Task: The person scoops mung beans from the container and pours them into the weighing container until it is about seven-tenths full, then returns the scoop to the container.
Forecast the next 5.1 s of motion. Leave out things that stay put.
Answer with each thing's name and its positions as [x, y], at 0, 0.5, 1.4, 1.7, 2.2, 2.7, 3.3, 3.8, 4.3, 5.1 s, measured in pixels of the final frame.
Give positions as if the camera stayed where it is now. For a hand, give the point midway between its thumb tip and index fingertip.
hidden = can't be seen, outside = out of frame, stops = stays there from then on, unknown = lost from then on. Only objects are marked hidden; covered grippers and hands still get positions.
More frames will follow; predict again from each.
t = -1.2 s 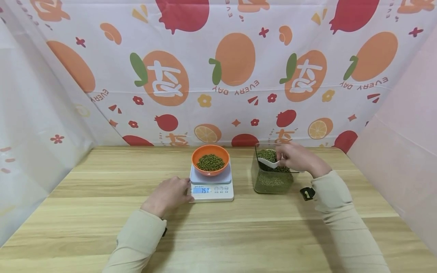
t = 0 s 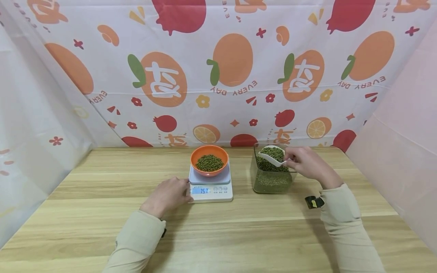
white plastic scoop: [272, 155] [274, 155] [275, 153] [275, 152] [275, 153] [275, 151] [273, 146] [270, 144] [266, 143] [258, 142]
right hand: [274, 164] [276, 164] [277, 164] [277, 164] [277, 164] [276, 162] [275, 157] [272, 156] [269, 154] [261, 152]

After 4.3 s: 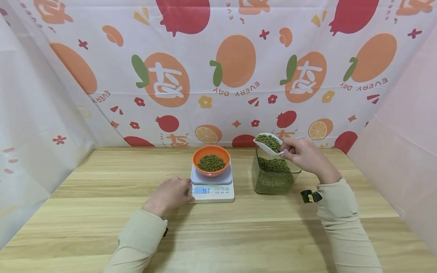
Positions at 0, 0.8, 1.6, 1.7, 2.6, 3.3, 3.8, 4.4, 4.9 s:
white plastic scoop: [268, 143] [261, 143] [253, 144] [250, 145] [240, 148] [233, 152] [226, 154] [221, 155] [221, 153]
right hand: [271, 155] [263, 153] [254, 153] [253, 154] [243, 156] [234, 159] [227, 158] [220, 158] [219, 156]

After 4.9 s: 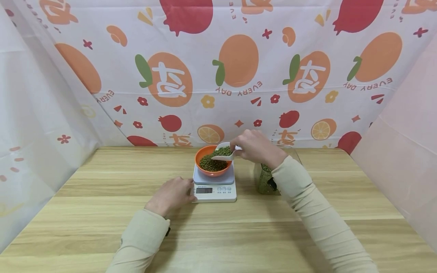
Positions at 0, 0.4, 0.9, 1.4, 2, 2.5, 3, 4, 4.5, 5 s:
white plastic scoop: [223, 152] [228, 151] [233, 147] [233, 144] [228, 141] [227, 140] [227, 141] [232, 137] [237, 133] [243, 132]
right hand: [221, 155] [225, 153] [231, 150] [231, 146] [228, 140] [227, 139] [226, 139] [230, 143] [237, 137] [243, 137]

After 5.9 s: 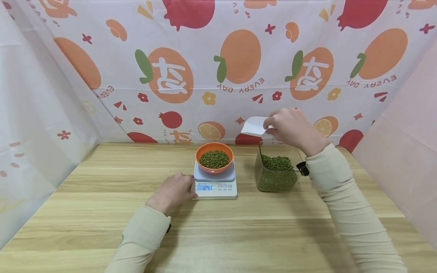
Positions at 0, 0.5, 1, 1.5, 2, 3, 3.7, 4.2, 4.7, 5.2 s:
white plastic scoop: [255, 127] [262, 129] [266, 131] [270, 135] [273, 138] [279, 149] [282, 153] [281, 154] [281, 155] [284, 162]
right hand: [256, 131] [263, 133] [267, 133] [271, 136] [274, 138] [277, 147] [279, 150] [278, 150] [278, 152] [280, 157]

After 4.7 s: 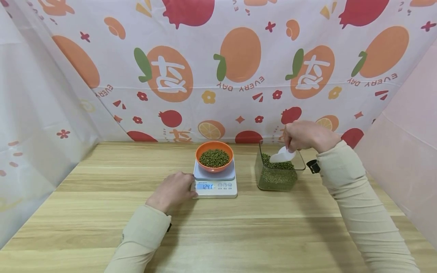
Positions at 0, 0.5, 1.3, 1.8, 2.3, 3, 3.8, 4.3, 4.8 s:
white plastic scoop: [283, 155] [285, 162] [285, 167] [285, 171] [281, 172] [279, 171] [278, 174] [278, 173] [275, 171]

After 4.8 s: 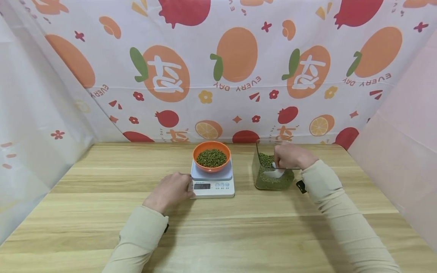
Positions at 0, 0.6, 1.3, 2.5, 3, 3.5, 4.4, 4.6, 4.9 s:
white plastic scoop: [272, 171] [269, 170] [268, 168] [267, 166] [267, 161] [268, 159] [272, 155] [274, 155] [276, 154]

